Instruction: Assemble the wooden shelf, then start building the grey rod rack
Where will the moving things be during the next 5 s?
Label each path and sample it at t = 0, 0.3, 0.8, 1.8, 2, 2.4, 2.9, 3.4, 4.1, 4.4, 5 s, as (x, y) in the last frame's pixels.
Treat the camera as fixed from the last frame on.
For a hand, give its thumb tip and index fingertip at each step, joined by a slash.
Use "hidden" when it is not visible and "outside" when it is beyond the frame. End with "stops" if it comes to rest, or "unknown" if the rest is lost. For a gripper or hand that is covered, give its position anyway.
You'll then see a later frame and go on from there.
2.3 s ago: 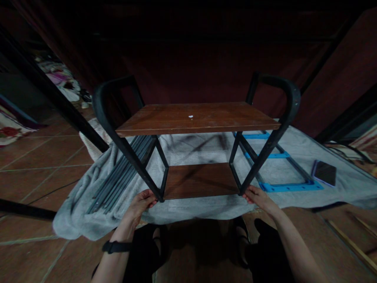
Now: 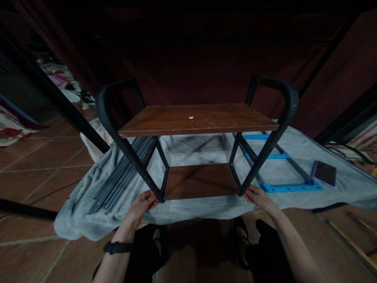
left hand: (161, 195)/(158, 198) (161, 194)/(158, 197) (160, 194)/(158, 198) (161, 198)/(159, 198) (161, 197)/(158, 198) (162, 198)/(159, 197) (161, 197)/(159, 197) (161, 199)/(158, 197) (146, 177)/(144, 180) (126, 147)/(131, 150) (98, 124)/(114, 128)
right hand: (242, 190)/(244, 195) (242, 190)/(244, 194) (243, 191)/(244, 194) (242, 189)/(244, 193) (242, 190)/(244, 193) (242, 190)/(244, 194) (243, 192)/(245, 195) (243, 189)/(244, 194) (255, 174)/(253, 177) (275, 153)/(267, 156) (299, 120)/(282, 126)

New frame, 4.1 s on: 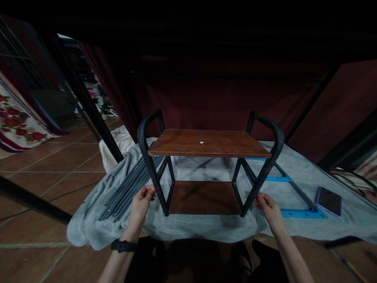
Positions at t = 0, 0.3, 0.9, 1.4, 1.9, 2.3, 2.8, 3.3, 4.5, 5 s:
wooden two-tier shelf with black frame: (207, 158) (207, 158) (207, 159) (206, 160) (204, 160) (202, 160) (200, 160) (202, 160) (206, 159) (205, 159)
left hand: (157, 188)/(155, 191) (148, 161)/(150, 163) (138, 145)/(145, 147) (139, 154)/(145, 152) (137, 160)/(143, 152) (133, 154)/(141, 150) (127, 155)/(135, 151) (131, 152)/(140, 155) (139, 160)/(145, 155) (137, 153)/(144, 155)
right hand: (257, 195)/(255, 198) (274, 176)/(267, 178) (288, 152)/(276, 155) (278, 153)/(273, 157) (271, 151)/(272, 159) (270, 152)/(269, 156) (265, 154)/(265, 159) (269, 156)/(271, 161) (274, 154)/(274, 160) (275, 156)/(275, 161)

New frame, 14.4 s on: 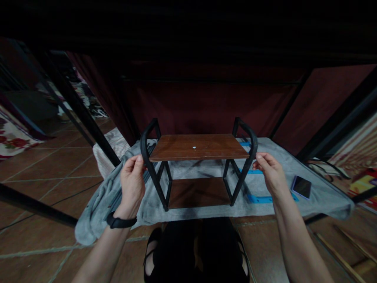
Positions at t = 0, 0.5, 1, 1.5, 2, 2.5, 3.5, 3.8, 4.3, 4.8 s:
left hand: (142, 158)/(144, 159) (145, 161)/(144, 161) (144, 159)/(143, 159) (149, 162)/(148, 162) (146, 158)/(146, 158) stops

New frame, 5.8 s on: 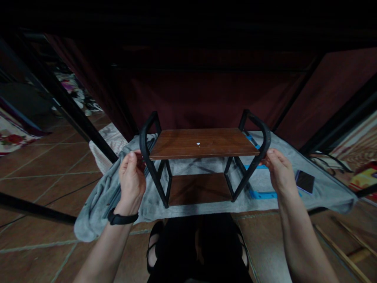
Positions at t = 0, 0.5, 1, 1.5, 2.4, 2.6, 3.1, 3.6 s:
left hand: (134, 152)/(140, 155) (140, 155)/(140, 157) (140, 158)/(140, 160) (146, 170)/(145, 170) (143, 184)/(150, 185) (147, 182)/(150, 183) (137, 170)/(145, 172) (134, 153)/(138, 155)
right hand: (268, 150)/(262, 154) (269, 151)/(262, 154) (268, 154)/(261, 157) (267, 166)/(259, 168) (274, 175)/(272, 173) (278, 172)/(275, 170) (278, 158)/(277, 153) (279, 138)/(277, 136)

